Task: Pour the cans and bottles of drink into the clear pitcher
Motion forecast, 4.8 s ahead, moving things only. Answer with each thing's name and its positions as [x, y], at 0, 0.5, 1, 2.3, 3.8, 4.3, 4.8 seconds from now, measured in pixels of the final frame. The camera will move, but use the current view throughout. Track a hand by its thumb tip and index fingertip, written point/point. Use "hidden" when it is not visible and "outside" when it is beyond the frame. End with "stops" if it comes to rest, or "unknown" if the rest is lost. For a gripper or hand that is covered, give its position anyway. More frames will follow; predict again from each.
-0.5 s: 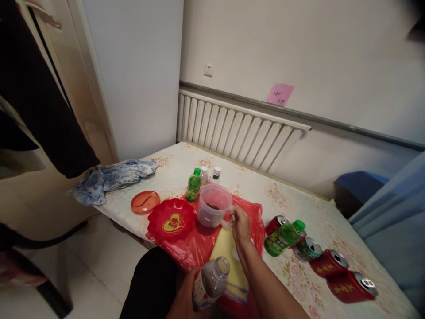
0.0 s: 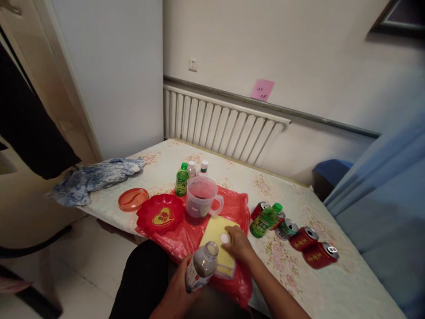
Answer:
clear bottle with white and pink label: [201, 267] [210, 269] [222, 277] [226, 281] [242, 273] [270, 269] [304, 264]
white bottle cap: [225, 238] [239, 243] [262, 264] [255, 272] [271, 260] [292, 257] [332, 253]
left hand: [198, 290]/[198, 256] [206, 296]/[206, 258] [214, 305]/[217, 264] [218, 307]/[222, 273] [238, 297]/[237, 262] [262, 282]/[258, 257] [239, 248]/[238, 238]
right hand: [225, 243]/[225, 229] [240, 248]/[231, 238] [259, 267]/[250, 257] [252, 275]/[242, 266] [262, 268]/[259, 248] [260, 279]/[265, 269] [299, 267]/[304, 265]

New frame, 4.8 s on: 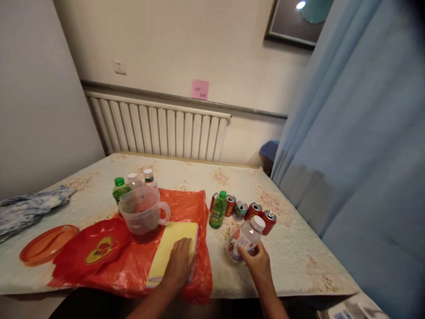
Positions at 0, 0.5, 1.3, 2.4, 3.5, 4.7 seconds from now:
clear bottle with white and pink label: [244, 241] [247, 230] [243, 233] [239, 230] stops
white bottle cap: [258, 223] [257, 214] [250, 219] [254, 206] hidden hidden
left hand: [193, 251]/[192, 241] [183, 248]/[184, 241] stops
right hand: [240, 246]/[246, 242] [243, 234]/[248, 230] [237, 246]/[246, 235] [235, 244]/[235, 234] stops

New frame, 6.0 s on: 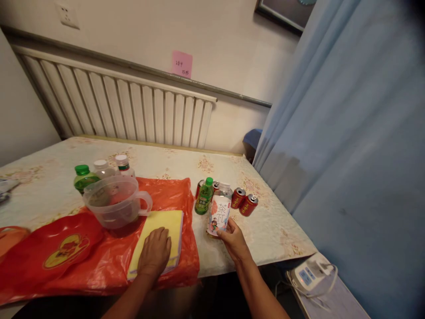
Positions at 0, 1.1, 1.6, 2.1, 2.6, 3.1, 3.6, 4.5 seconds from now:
clear bottle with white and pink label: [219, 213] [218, 213] [220, 215] [224, 211] [220, 203] [226, 208] [224, 205] [219, 201]
white bottle cap: hidden hidden hidden hidden hidden [232, 196] [230, 193] [222, 189]
right hand: [218, 230]/[220, 215] [217, 232]/[220, 215] [218, 233]/[220, 217] [222, 226]/[227, 211] [218, 216]/[225, 204] [219, 218]/[225, 211] [216, 214]/[222, 210] [213, 212]/[220, 206]

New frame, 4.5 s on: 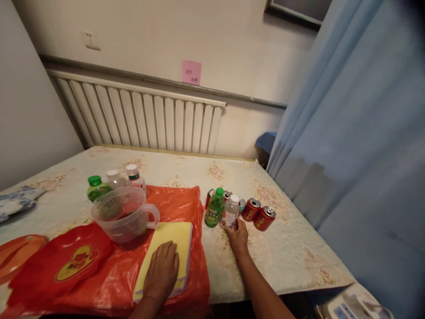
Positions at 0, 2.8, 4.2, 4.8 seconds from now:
clear bottle with white and pink label: [230, 213] hidden [193, 214] [193, 214]
white bottle cap: [234, 198] hidden [224, 203] [224, 203]
clear bottle with green neck band: [135, 179] [127, 192] [172, 232] [167, 247]
white bottle cap: [131, 168] [122, 177] [181, 219] [161, 228]
left hand: [175, 253]/[177, 246] [179, 251]/[182, 250] [171, 259]/[168, 227] [162, 271]/[168, 240]
right hand: [225, 225]/[232, 218] [128, 181]/[120, 177] [181, 223]/[182, 214] [161, 232]/[166, 223]

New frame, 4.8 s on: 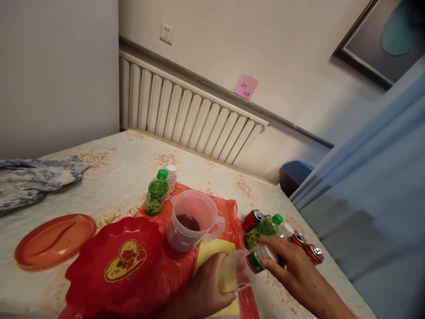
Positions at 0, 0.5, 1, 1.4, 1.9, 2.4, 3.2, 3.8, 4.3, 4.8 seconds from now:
clear plastic pitcher: [190, 222] [190, 222] [190, 222] [190, 222] [189, 223] [189, 215] [238, 203] [280, 229] [290, 259] [289, 257]
clear bottle with green neck band: [239, 269] [234, 293] [233, 307] [232, 305] [231, 308] [228, 303] [219, 268] [216, 250] stops
white bottle cap: [268, 254] [266, 241] [225, 263] [221, 267] stops
left hand: [228, 295]/[229, 257] outside/[226, 287] outside/[228, 302] outside/[226, 299] outside/[222, 301] outside/[221, 297] [209, 302]/[214, 262] [209, 271]/[211, 237] [207, 268]/[209, 235] [210, 266]/[211, 235]
right hand: [260, 257]/[253, 243] [263, 240]/[258, 228] [221, 272]/[219, 259] [221, 268]/[219, 255] [222, 224]/[215, 232] [214, 205]/[222, 215] [271, 187]/[278, 200] [320, 204]/[335, 225] [319, 223]/[332, 242] [310, 220]/[326, 237]

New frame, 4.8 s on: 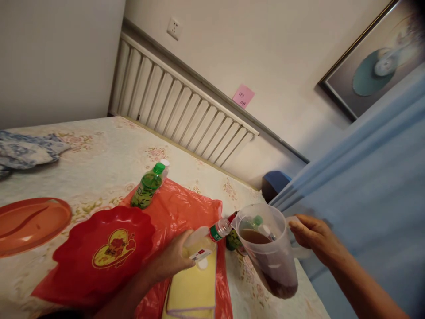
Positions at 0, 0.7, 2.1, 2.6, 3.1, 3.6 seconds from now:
right hand: [287, 219]/[298, 235] [283, 216]/[292, 229] [284, 213]/[301, 226] [284, 213]/[301, 225] [283, 212]/[300, 225] [282, 214]/[295, 226]

